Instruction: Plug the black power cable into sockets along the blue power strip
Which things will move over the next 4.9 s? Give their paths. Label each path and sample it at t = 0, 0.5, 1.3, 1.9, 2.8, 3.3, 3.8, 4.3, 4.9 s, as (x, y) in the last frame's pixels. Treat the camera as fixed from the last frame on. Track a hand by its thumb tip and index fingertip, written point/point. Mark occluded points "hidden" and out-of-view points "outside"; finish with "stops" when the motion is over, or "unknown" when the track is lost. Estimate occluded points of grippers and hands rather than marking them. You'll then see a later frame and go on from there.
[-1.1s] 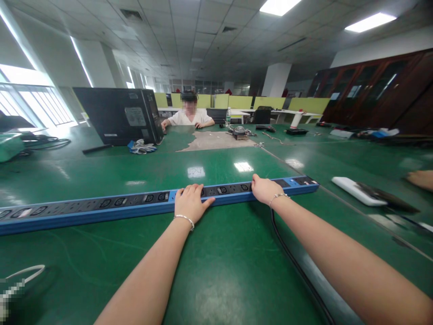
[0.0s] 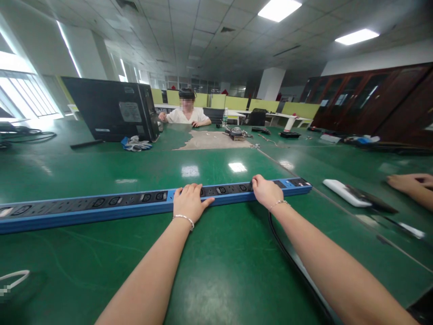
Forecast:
black power cable with plug: (279, 243) (261, 251) (243, 246) (231, 243) (222, 240) (223, 250) (227, 249) (168, 260) (167, 263)
left hand: (213, 197)/(203, 185) (212, 198)/(203, 185) (212, 198)/(204, 185) (210, 197)/(204, 187) (219, 185)/(216, 185) (219, 192)/(214, 185) (220, 181)/(214, 173) (177, 176)/(171, 177) (175, 186)/(168, 187)
right hand: (258, 176)/(258, 176) (225, 178)/(226, 182) (212, 183)/(214, 183) (207, 185)/(209, 185) (234, 189)/(229, 185) (231, 190)/(227, 184) (225, 199)/(218, 190) stops

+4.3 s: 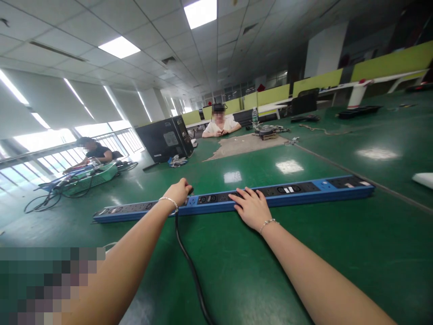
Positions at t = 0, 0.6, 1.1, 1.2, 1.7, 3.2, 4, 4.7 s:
black power cable with plug: (185, 253) (187, 256) (192, 262) (193, 264) (205, 269) (158, 275) (162, 275) (163, 274)
left hand: (191, 186)/(188, 187) (193, 194)/(189, 195) (196, 197)/(193, 195) (196, 197)/(194, 195) (195, 197)/(194, 193) (162, 195)/(157, 198) (167, 199)/(163, 199) (167, 200)/(162, 200)

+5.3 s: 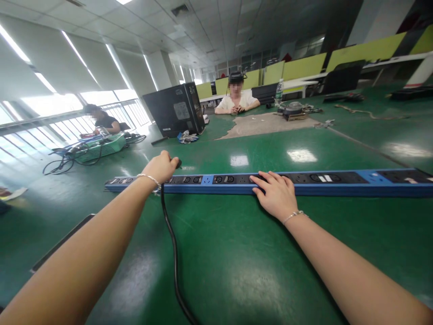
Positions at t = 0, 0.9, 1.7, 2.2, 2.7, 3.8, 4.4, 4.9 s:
black power cable with plug: (173, 239) (191, 239) (197, 242) (195, 239) (219, 239) hidden (235, 231) (238, 228)
left hand: (177, 160)/(171, 163) (207, 174)/(201, 174) (208, 174)/(201, 175) (203, 167)/(196, 169) (233, 171)/(228, 185) unknown
right hand: (255, 187)/(251, 178) (255, 188)/(250, 179) (256, 189)/(255, 177) (256, 189)/(254, 176) (256, 189)/(254, 176) (256, 189)/(254, 176) (240, 188)/(237, 174) (244, 176)/(239, 173)

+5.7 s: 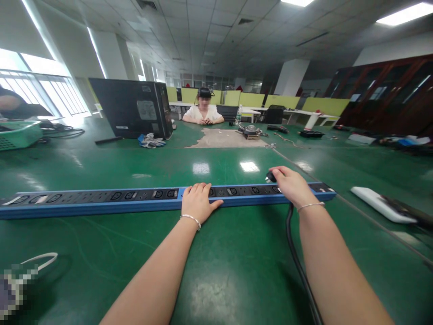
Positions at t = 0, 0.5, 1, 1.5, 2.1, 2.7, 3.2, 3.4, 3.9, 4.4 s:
black power cable with plug: (291, 244) (289, 248) (286, 249) (289, 251) (286, 252) (317, 252) (316, 255) (316, 254) stops
right hand: (272, 172)/(267, 172) (270, 182)/(272, 185) (268, 184)/(270, 186) (266, 185)/(268, 187) (266, 186)/(269, 187) (306, 175)/(309, 177) (300, 183)/(303, 185) (300, 183)/(303, 185) (298, 182)/(302, 184) (296, 184)/(299, 185)

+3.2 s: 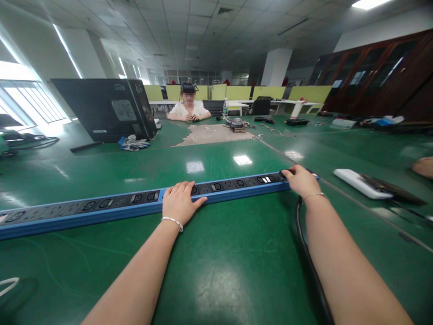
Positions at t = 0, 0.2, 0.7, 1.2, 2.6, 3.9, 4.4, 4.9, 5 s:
black power cable with plug: (302, 240) (302, 239) (301, 237) (304, 237) (334, 236) (330, 240) (349, 238) (326, 242) (326, 242)
right hand: (283, 171)/(287, 173) (283, 171)/(287, 173) (282, 171)/(286, 172) (280, 172)/(283, 173) (295, 167)/(299, 170) (289, 171)/(295, 174) (307, 154)/(311, 161) (282, 169)/(288, 172) (282, 169)/(288, 172)

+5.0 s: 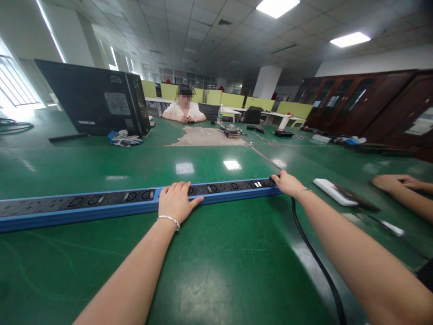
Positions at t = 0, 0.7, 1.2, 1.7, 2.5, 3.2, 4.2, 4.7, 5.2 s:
black power cable with plug: (306, 242) (304, 241) (302, 243) (299, 241) (322, 231) (277, 242) (273, 245) (287, 242) (235, 245)
right hand: (272, 176)/(276, 178) (269, 177)/(273, 180) (270, 178)/(274, 181) (270, 177)/(273, 181) (283, 162)/(287, 169) (246, 177)/(248, 180) (243, 181)/(247, 181) (257, 160)/(261, 163) (207, 180)/(209, 182)

